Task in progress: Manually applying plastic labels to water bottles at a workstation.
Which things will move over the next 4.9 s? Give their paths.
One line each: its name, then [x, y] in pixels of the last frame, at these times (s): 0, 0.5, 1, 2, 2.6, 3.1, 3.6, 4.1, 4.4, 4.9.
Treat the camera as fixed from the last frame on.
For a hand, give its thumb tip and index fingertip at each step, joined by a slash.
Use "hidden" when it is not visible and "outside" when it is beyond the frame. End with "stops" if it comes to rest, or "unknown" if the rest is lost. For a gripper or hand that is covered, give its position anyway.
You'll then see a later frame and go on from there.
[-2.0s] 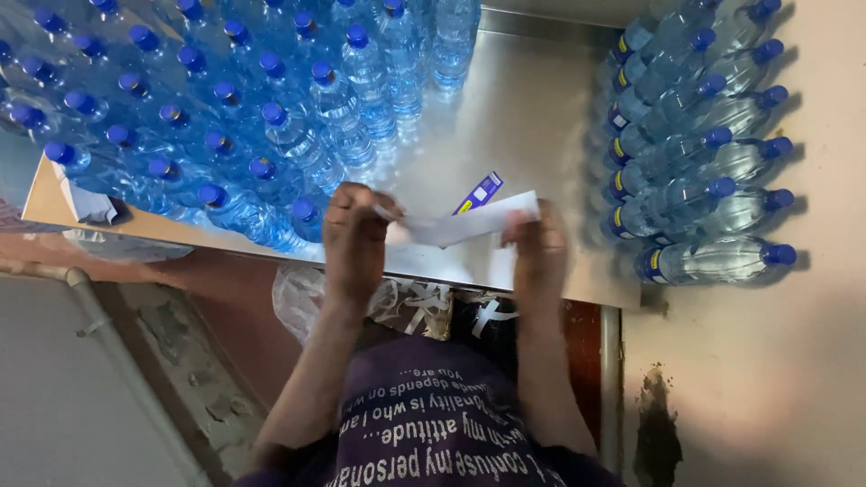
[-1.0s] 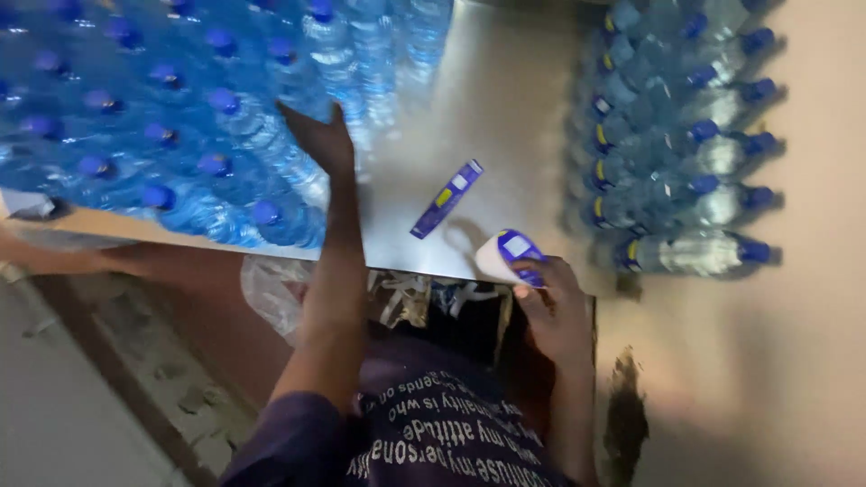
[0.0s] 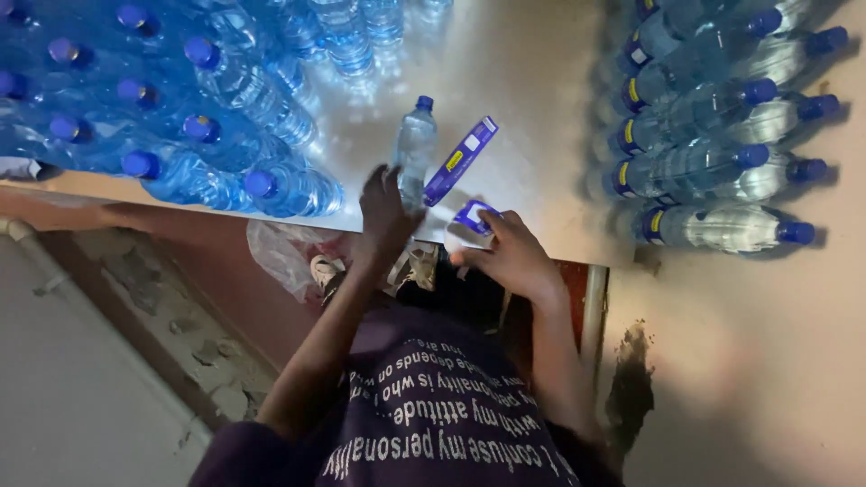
purple bottle label: [471, 221] [408, 217] [419, 223] [417, 214] [407, 216] [401, 210] [413, 211] [466, 232] [490, 248] [579, 214]
clear water bottle with blue cap: [413, 160] [432, 170] [432, 170] [432, 170] [419, 175] [405, 178] [416, 173] [502, 177] [562, 194] [626, 215]
left hand: [421, 205]/[396, 166] [403, 207]/[401, 212] [383, 217]/[387, 214] [381, 204]/[382, 210] [388, 222]/[389, 223] [395, 231]/[398, 226] [403, 204]/[390, 207] [442, 208]/[436, 184] [508, 272]/[475, 199] [423, 227]/[423, 202]
right hand: [444, 254]/[472, 206] [437, 250]/[444, 219] [466, 231]/[473, 224] [466, 213]/[457, 218] [438, 219]/[429, 219] [432, 201]/[414, 208] [391, 165]/[411, 154] [498, 161]/[483, 143] [519, 203]/[529, 165] [594, 207]/[660, 215]

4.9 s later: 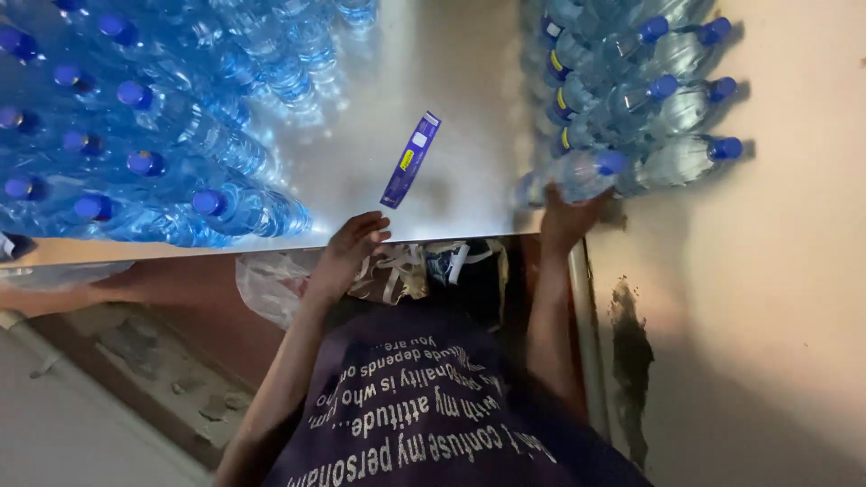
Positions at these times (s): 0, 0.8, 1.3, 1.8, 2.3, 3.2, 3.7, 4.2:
purple bottle label: [530, 189] [567, 190] stops
purple bottle label: [410, 160] [410, 160] [399, 151] [408, 168] [401, 222] [350, 247] [286, 201] [273, 241]
clear water bottle with blue cap: [571, 179] [615, 175] stops
left hand: [383, 231]/[382, 209] [352, 243]/[352, 232] [345, 238]/[347, 230] [391, 162]/[405, 160] [418, 182]/[418, 172] [351, 175]/[357, 185] [279, 176]/[284, 179] [307, 191]/[296, 179]
right hand: [549, 183]/[610, 176] [465, 214]/[474, 211] [427, 168]/[424, 170] [438, 199]/[426, 203] [440, 172]/[441, 177] [434, 187]/[445, 164] [404, 213]/[411, 192] [390, 205]/[381, 180]

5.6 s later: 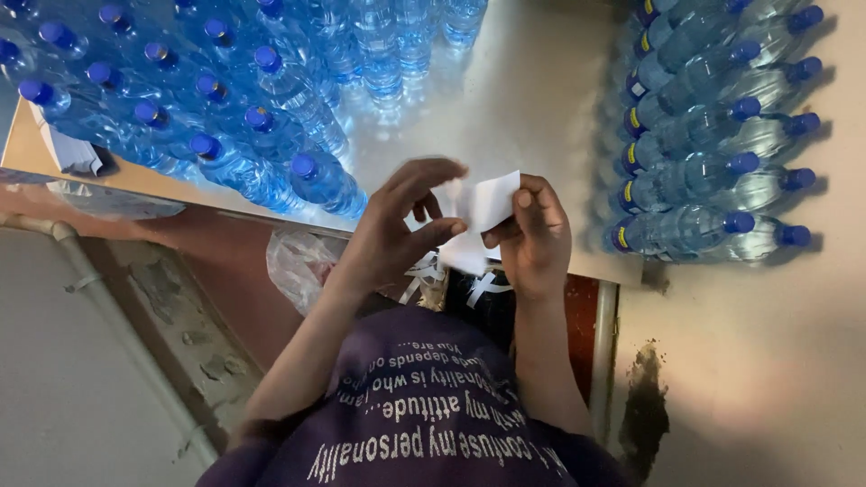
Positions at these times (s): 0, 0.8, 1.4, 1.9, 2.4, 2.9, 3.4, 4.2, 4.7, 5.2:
purple bottle label: [490, 203] [507, 195] [524, 203] [522, 208] [548, 213] [548, 209] [554, 212] [568, 214] [558, 222] [578, 215]
white label backing paper: [463, 253] [468, 254] [483, 264] [482, 274] [548, 185] [503, 261] [505, 254] [505, 222] [525, 178] [510, 253]
left hand: [470, 219]/[457, 165] [485, 202]/[477, 181] [492, 200]/[491, 205] [486, 201]/[489, 216] [516, 205]/[514, 201] [508, 195]/[513, 203] [526, 203]/[517, 206] [518, 211]/[524, 205] [520, 203]/[525, 211] [501, 209]/[506, 204]
right hand: [527, 196]/[508, 185] [509, 220]/[509, 198] [500, 213]/[501, 198] [502, 223]/[497, 216] [525, 214]/[525, 199] [526, 221]/[523, 205] [530, 220]/[533, 200] [537, 220]/[539, 209] [539, 221]/[544, 222] [557, 221]/[563, 216]

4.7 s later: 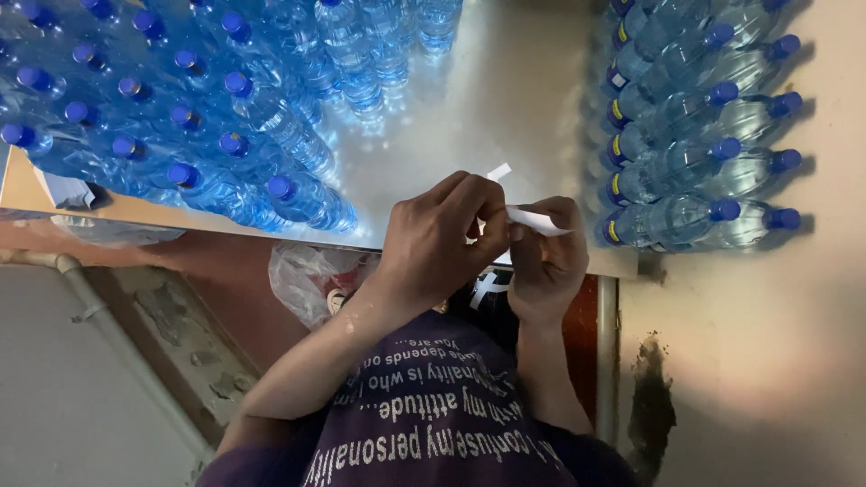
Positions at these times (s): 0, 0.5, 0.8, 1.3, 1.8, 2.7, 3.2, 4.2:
purple bottle label: [532, 221] [554, 211] [564, 217] [541, 233] [552, 227] [567, 229] [558, 237] [574, 236]
white label backing paper: [495, 179] [489, 254] [497, 249] [513, 204] [506, 219] [495, 243] [508, 248] [480, 255]
left hand: [490, 205]/[495, 212] [475, 211]/[478, 206] [516, 230]/[520, 220] [498, 217]/[504, 224] [484, 224]/[493, 236] [503, 229]/[509, 227] [510, 226]/[510, 230] [464, 219]/[459, 230]
right hand: [515, 220]/[520, 221] [535, 218]/[541, 213] [535, 227]/[532, 219] [535, 226]/[533, 235] [523, 234]/[521, 226] [536, 242]/[534, 220] [526, 240]/[530, 229] [564, 243]/[556, 233]

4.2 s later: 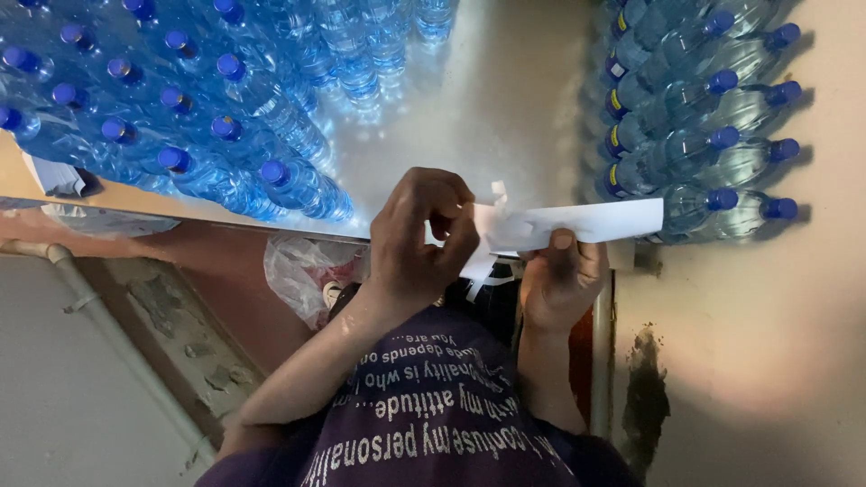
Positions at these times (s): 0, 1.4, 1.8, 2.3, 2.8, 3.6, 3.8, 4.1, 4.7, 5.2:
purple bottle label: [575, 223] [582, 248] [442, 232] [437, 180] [542, 248] [451, 238] [433, 244] [430, 247] stops
clear water bottle with blue cap: [350, 47] [350, 47] [350, 47] [350, 47] [408, 140] [444, 197] [446, 192] [446, 192] [446, 192] [438, 200]
white label backing paper: [480, 241] [441, 293] hidden hidden hidden hidden hidden hidden hidden hidden
left hand: [465, 205]/[460, 215] [425, 275]/[411, 244] [417, 194]/[409, 207] [399, 158]/[401, 162] [374, 41]/[323, 36] [455, 223]/[427, 200] [456, 252]/[430, 221] [425, 215]/[419, 235] [419, 222]/[418, 229] [412, 228]/[412, 242]
right hand: [564, 232]/[556, 222] [589, 261]/[561, 229] [463, 280]/[476, 229] [496, 224]/[507, 205] [609, 273]/[618, 274] [504, 240]/[501, 236] [487, 245]/[484, 242] [479, 252]/[477, 250] [476, 244]/[474, 244] [457, 243]/[457, 240]

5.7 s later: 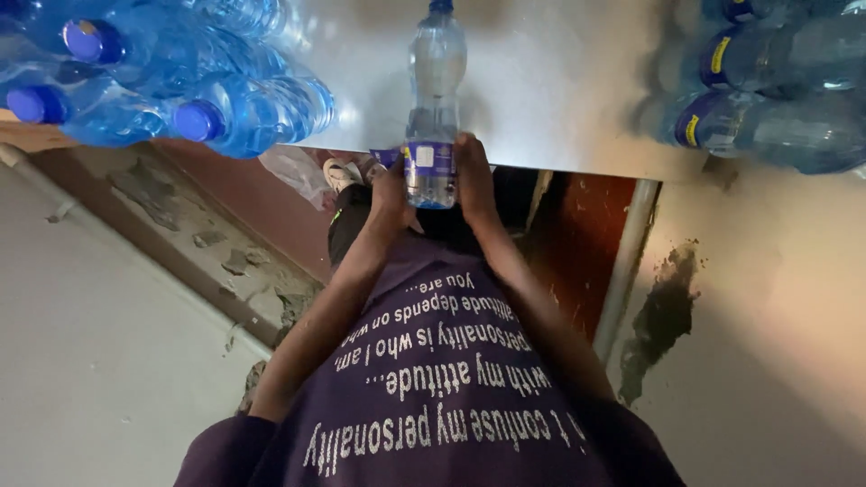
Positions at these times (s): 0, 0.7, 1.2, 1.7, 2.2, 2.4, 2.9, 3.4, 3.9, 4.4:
purple bottle label: [428, 160] [432, 163] [475, 168] [492, 191] hidden hidden hidden hidden hidden hidden
clear water bottle with blue cap: [434, 106] [443, 105] [535, 113] [557, 172] [607, 169] [605, 21] outside outside hidden hidden
left hand: [419, 162]/[409, 151] [416, 149]/[410, 161] [432, 164]/[419, 134] [518, 249]/[514, 158] [587, 189]/[587, 103] [594, 64]/outside unknown
right hand: [462, 135]/[456, 133] [423, 117]/[457, 83] [522, 129]/[512, 93] [503, 193]/[524, 137] [577, 188]/[647, 151] [589, 204]/[654, 177] [551, 295]/[578, 282] [545, 307]/[572, 289] [520, 196]/[549, 160] [335, 286]/[353, 248]

